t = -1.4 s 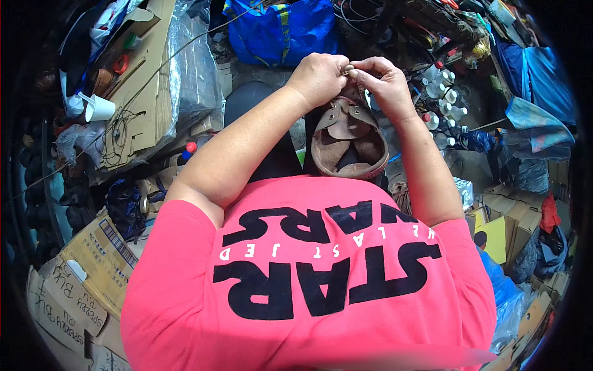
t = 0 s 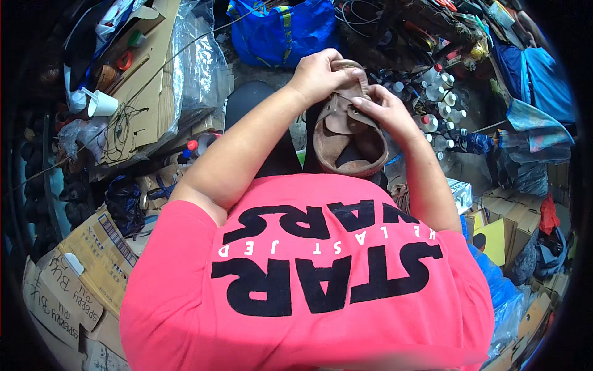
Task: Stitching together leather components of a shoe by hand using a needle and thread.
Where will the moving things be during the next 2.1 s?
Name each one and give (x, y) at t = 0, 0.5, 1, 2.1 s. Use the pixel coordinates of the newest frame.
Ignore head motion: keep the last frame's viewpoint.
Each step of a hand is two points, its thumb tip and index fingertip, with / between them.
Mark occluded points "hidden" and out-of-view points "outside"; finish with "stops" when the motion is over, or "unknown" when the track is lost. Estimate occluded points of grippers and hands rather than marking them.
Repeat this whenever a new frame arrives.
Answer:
brown leather shoe upper: (350, 125) (372, 127) (373, 130) (428, 145)
left hand: (354, 74)/(340, 69) (367, 100)/(351, 101) (368, 109)/(351, 105) (343, 99)/(337, 84)
right hand: (355, 100)/(358, 97) (380, 74)/(379, 58) (380, 73)/(371, 74) (461, 133)/(462, 121)

